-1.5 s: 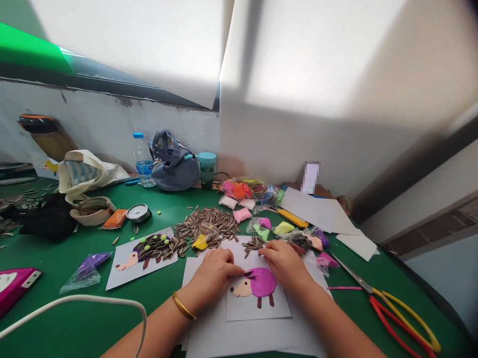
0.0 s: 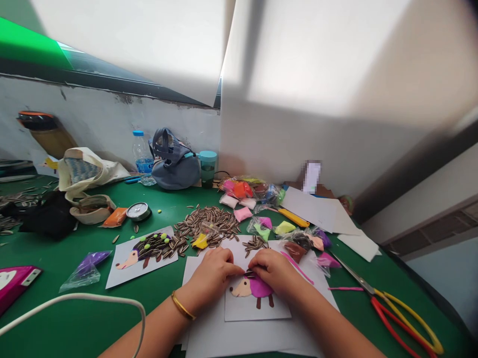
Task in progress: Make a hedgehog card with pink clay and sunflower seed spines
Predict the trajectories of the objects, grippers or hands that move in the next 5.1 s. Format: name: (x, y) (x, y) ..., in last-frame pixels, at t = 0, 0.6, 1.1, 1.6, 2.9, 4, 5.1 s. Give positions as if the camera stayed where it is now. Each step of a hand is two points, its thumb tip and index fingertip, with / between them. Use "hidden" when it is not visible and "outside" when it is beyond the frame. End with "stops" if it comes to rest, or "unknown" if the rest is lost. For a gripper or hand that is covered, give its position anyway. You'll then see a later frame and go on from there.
striped sunflower seed: hidden hidden hidden (246, 245) (254, 274) stops
right hand: (255, 267)/(247, 270) (256, 268)/(246, 271) (257, 263)/(247, 264) (250, 247)/(247, 249) (262, 271)/(257, 273) (260, 271)/(254, 275) (268, 250)/(261, 248)

